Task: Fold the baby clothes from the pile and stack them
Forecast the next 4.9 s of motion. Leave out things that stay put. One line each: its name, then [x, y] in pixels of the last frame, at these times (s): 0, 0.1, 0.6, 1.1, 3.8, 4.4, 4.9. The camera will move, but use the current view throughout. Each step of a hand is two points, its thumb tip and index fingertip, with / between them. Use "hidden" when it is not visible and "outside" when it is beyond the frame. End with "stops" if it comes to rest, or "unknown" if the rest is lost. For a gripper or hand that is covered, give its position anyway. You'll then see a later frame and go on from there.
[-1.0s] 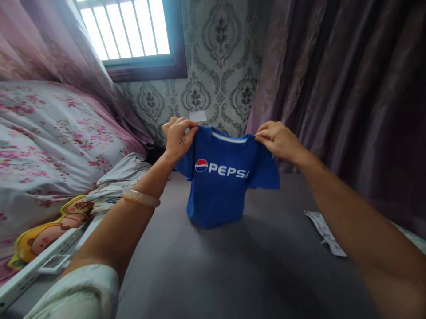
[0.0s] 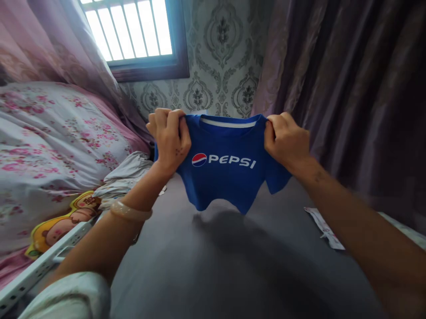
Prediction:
blue Pepsi T-shirt: [223, 170] [222, 176] [228, 230] [225, 235] [223, 219] stops
left hand: [185, 122]/[187, 118] [177, 119]/[180, 114] [202, 172]/[200, 175] [205, 189]/[205, 190] [192, 186]/[188, 186] [186, 187]/[185, 188] [187, 186]/[185, 184]
right hand: [268, 124]/[264, 121] [274, 123]/[269, 118] [248, 171]/[246, 175] [239, 190]/[239, 193] [259, 188]/[257, 190] [259, 190]/[260, 192] [264, 191]/[263, 191]

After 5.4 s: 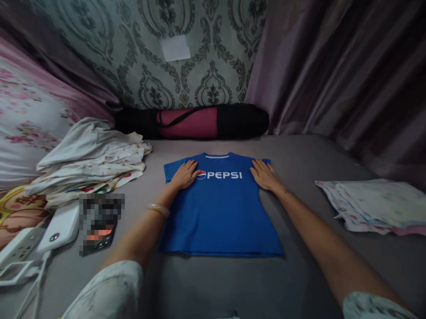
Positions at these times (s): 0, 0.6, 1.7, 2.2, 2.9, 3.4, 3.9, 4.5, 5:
left hand: [199, 171]/[197, 163] [170, 224]/[167, 216] [166, 249]/[170, 231] [153, 247]/[163, 231] [150, 262]/[160, 257] [174, 239]/[174, 236] [201, 194]/[197, 182] [182, 226]/[183, 207] [193, 215]/[195, 207]
right hand: [251, 169]/[253, 161] [274, 217]/[269, 212] [279, 243]/[272, 243] [286, 250]/[277, 247] [289, 264]/[278, 269] [252, 223]/[251, 228] [229, 190]/[230, 178] [252, 239]/[244, 215] [249, 238]/[241, 229]

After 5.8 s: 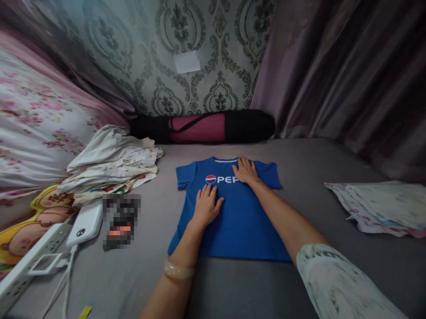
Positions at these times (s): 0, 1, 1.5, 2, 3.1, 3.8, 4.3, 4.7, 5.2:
left hand: [222, 198]/[216, 188] [213, 195]/[203, 186] [212, 194]/[203, 186] [213, 194]/[203, 186] [277, 185]/[274, 184] [274, 177]/[276, 175] unknown
right hand: [234, 165]/[239, 158] [205, 170]/[207, 162] [214, 164]/[219, 155] [231, 167]/[238, 161] [280, 225]/[279, 226] [275, 235]/[273, 228] [276, 243]/[271, 223] [272, 253]/[256, 232] [263, 248]/[255, 243]

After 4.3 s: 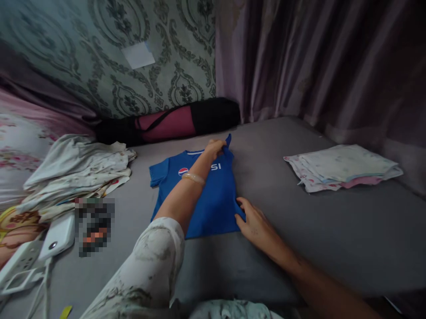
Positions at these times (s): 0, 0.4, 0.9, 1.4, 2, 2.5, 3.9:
blue Pepsi T-shirt: [202, 192] [194, 193] stops
right hand: [239, 214]/[236, 199] [233, 224]/[218, 209] [222, 220]/[218, 218] [226, 183]/[221, 175] [209, 157]/[214, 150] [203, 160]/[208, 152] [207, 186]/[210, 172]

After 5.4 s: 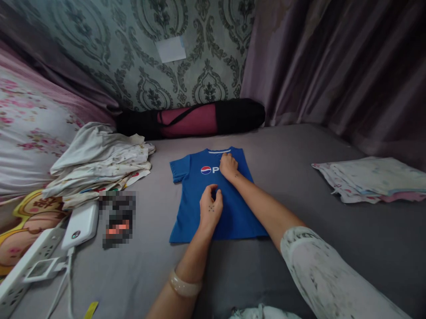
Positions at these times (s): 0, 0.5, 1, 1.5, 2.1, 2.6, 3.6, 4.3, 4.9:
left hand: [218, 190]/[218, 186] [220, 191]/[220, 188] [221, 191]/[220, 188] [221, 191]/[221, 188] [219, 191]/[220, 188] [217, 189]/[217, 186] [194, 187]/[194, 186] [177, 197]/[179, 203] [187, 206]/[180, 212]

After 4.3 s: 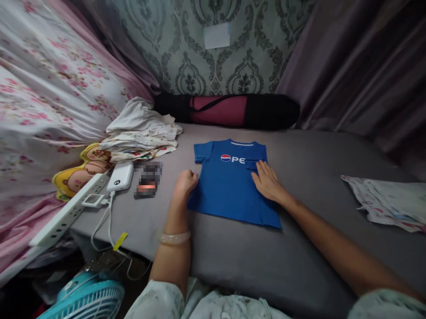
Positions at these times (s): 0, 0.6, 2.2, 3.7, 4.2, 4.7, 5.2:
blue Pepsi T-shirt: [232, 182] [233, 181] [241, 182] stops
left hand: [197, 174]/[197, 180] [204, 184]/[197, 188] [222, 185]/[220, 187] [221, 189]/[224, 186] [221, 196]/[226, 178] [228, 194]/[229, 180] [206, 164]/[209, 164]
right hand: [253, 174]/[256, 164] [224, 172]/[221, 175] unknown

